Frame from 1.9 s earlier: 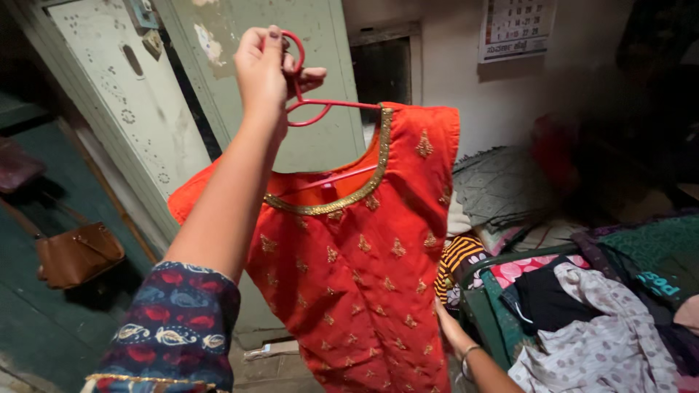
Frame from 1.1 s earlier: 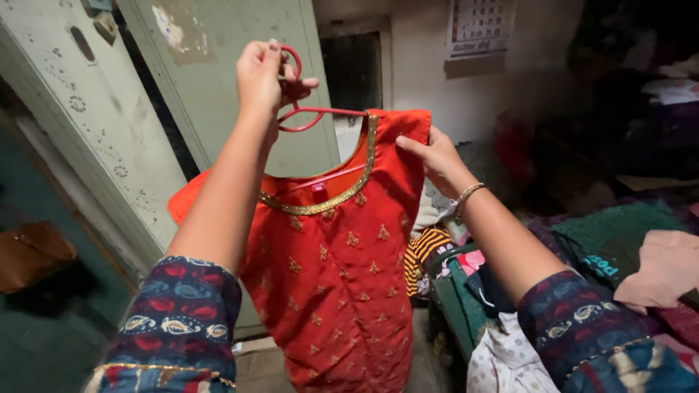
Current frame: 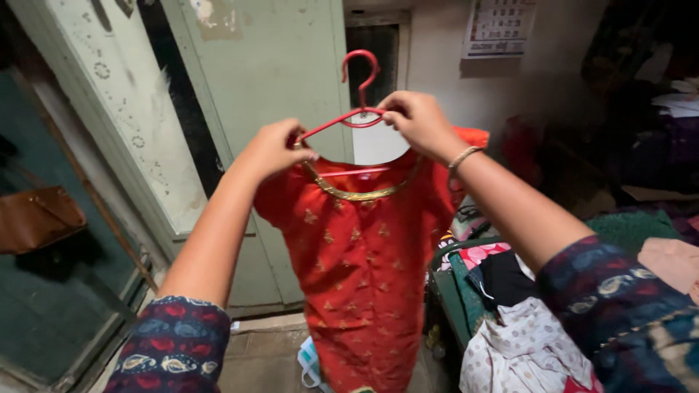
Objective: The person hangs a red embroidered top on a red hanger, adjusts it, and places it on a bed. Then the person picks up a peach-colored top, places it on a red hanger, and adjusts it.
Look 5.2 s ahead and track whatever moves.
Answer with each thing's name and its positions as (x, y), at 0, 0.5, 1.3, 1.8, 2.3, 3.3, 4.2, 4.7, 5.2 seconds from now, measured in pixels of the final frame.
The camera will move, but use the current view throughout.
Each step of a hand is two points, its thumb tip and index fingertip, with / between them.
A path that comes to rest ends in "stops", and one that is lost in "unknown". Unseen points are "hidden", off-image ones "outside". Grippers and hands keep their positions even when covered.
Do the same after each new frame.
red embroidered top: (360, 262) (374, 265) (356, 260) (372, 257) (374, 235) (339, 263) (371, 265) (391, 285) (386, 280)
red plastic hanger: (364, 112) (385, 108) (376, 120) (402, 101) (383, 79) (336, 136) (359, 133) (370, 157) (378, 156)
left hand: (313, 155)/(302, 138) (304, 160)/(299, 152) (352, 128)/(344, 122) (304, 144)/(289, 145) (279, 127)/(277, 136) (306, 145)/(294, 129) (258, 184)/(262, 184) (285, 206)/(282, 197) (276, 191)/(285, 183)
right hand: (386, 112)/(382, 110) (408, 110)/(403, 105) (406, 125)/(409, 121) (433, 105)/(428, 106) (492, 129)/(509, 113) (442, 174)/(438, 185) (476, 183)/(467, 177) (479, 188)/(471, 179) (485, 190)/(479, 178)

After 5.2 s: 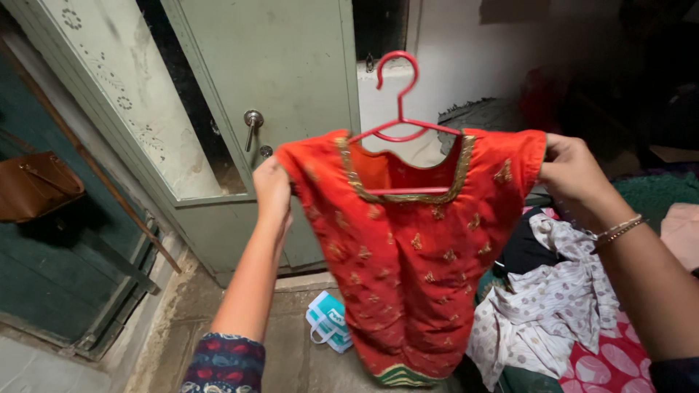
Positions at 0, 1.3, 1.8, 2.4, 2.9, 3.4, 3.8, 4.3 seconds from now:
red embroidered top: (406, 257) (416, 268) (383, 249) (356, 248) (380, 253) (409, 222) (432, 225) (504, 231)
red plastic hanger: (401, 123) (399, 145) (405, 96) (355, 93) (360, 124) (418, 77) (471, 98) (610, 104)
left hand: (287, 161)/(297, 152) (342, 176)/(330, 172) (332, 126)/(319, 126) (318, 126)/(304, 135) (376, 130)/(400, 149) (421, 244)/(398, 216) (378, 252)/(357, 236) (418, 318)/(407, 291)
right hand: (518, 163)/(511, 150) (523, 174)/(514, 166) (478, 208)/(490, 172) (434, 208)/(433, 205) (417, 174)/(397, 151) (484, 142)/(470, 114) (523, 172)/(515, 135) (646, 200)/(660, 158)

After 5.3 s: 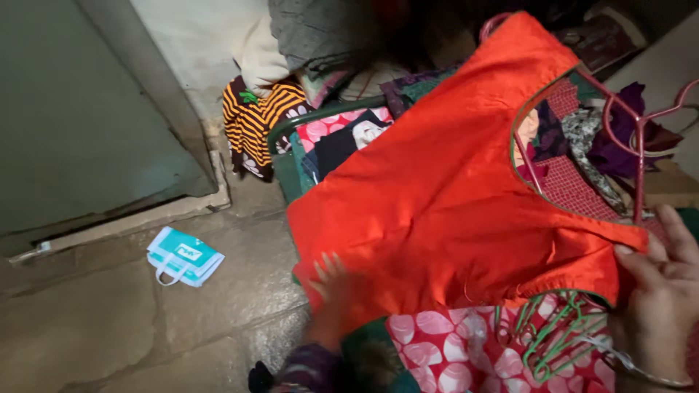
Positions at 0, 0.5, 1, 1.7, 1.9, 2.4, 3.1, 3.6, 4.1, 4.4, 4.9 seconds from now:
red embroidered top: (442, 213) (419, 204) (438, 225) (409, 223) (433, 220) (424, 226) (358, 267) (392, 244) (400, 235) (380, 236) (378, 241)
red plastic hanger: (638, 122) (577, 139) (566, 153) (571, 126) (595, 128) (575, 161) (504, 219) (480, 240) (479, 246) (464, 242) (457, 237)
left hand: (366, 272)/(334, 253) (542, 212)/(535, 158) (438, 246)/(422, 201) (482, 215)/(457, 172) (445, 271)/(427, 234) (419, 340)/(399, 285) (364, 292)/(345, 259) (353, 281)/(344, 245) (414, 270)/(403, 236) (422, 257)/(414, 227) (384, 265)/(383, 236)
right hand: (620, 253)/(662, 209) (574, 259)/(597, 223) (567, 275)/(588, 238) (570, 261)/(588, 216) (587, 261)/(609, 212) (591, 257)/(591, 218) (395, 304)/(399, 291) (471, 294)/(464, 285) (485, 273)/(485, 275) (466, 280)/(470, 282) (457, 283)/(463, 276)

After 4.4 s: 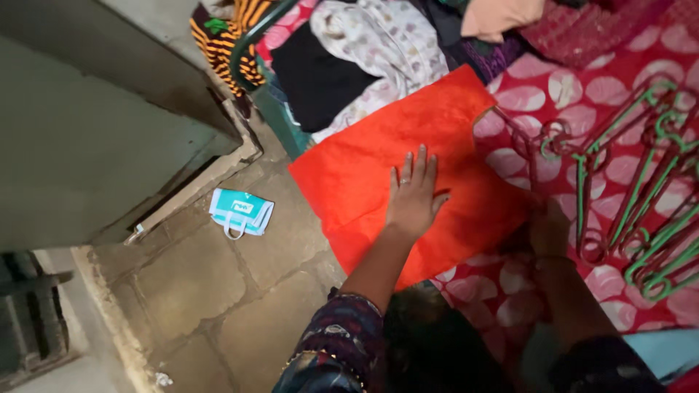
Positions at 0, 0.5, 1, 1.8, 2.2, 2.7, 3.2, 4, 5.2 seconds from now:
red embroidered top: (399, 169) (398, 174) (396, 191) outside outside outside outside outside outside
red plastic hanger: (531, 145) (522, 138) (516, 120) outside outside outside outside hidden outside
left hand: (449, 196)/(431, 156) (403, 210)/(395, 173) (307, 267)/(291, 246) outside outside outside outside outside outside
right hand: (534, 199)/(541, 201) (523, 203)/(533, 191) (534, 176)/(536, 172) (91, 376)/(14, 326) outside outside outside unknown

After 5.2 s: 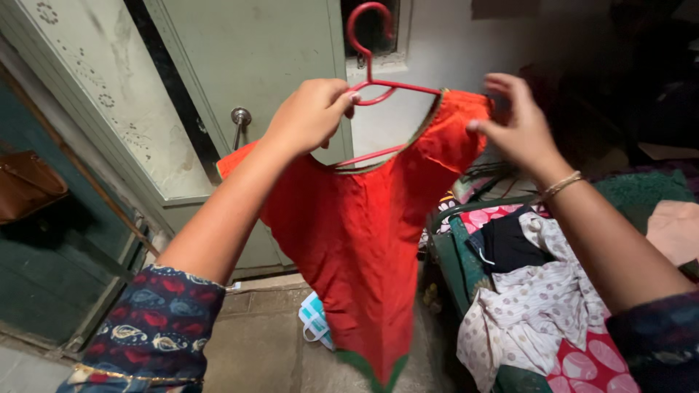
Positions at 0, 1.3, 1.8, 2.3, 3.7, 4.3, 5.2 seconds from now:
red embroidered top: (360, 229) (413, 237) (419, 228) (404, 190) (442, 233) (372, 249) (393, 274)
red plastic hanger: (370, 84) (393, 103) (399, 112) (440, 67) (595, 111) (426, 191) (444, 214)
left hand: (350, 94)/(346, 114) (305, 211)/(297, 208) (356, 233)/(347, 215) (405, 233)/(387, 204) (261, 268)/(255, 261) (398, 233)/(399, 223) (374, 260)/(382, 254)
right hand: (480, 122)/(489, 91) (450, 133)/(454, 132) (473, 141)/(471, 140) (471, 121)/(468, 124) (609, 219)/(592, 210) (441, 261)/(437, 244) (469, 283)/(462, 281)

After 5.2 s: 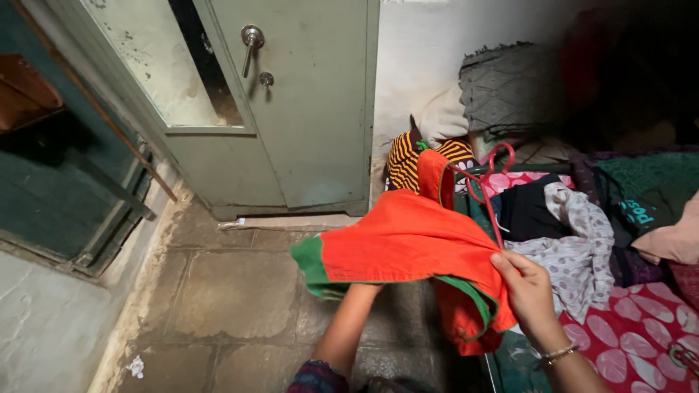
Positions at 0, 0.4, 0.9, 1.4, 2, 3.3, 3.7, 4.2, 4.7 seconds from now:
red embroidered top: (415, 240) (391, 246) (411, 253) (413, 272) (433, 313) (436, 280) (416, 284) (399, 286) (448, 259)
red plastic hanger: (481, 182) (473, 192) (537, 200) (481, 179) (453, 202) hidden hidden (460, 192) (474, 147)
left hand: (399, 225)/(405, 218) (346, 216)/(357, 209) (298, 205)/(316, 196) (370, 200)/(375, 191) (492, 268)/(465, 250) (343, 186)/(338, 187) (332, 195)/(325, 196) (311, 183)/(298, 173) (375, 202)/(366, 190)
right hand: (497, 260)/(488, 255) (501, 278)/(500, 272) (538, 276)/(540, 272) (507, 253)/(500, 243) (466, 257)/(457, 255) (582, 257)/(545, 247) (532, 271)/(516, 276) (532, 271)/(513, 273) (496, 229)/(505, 199)

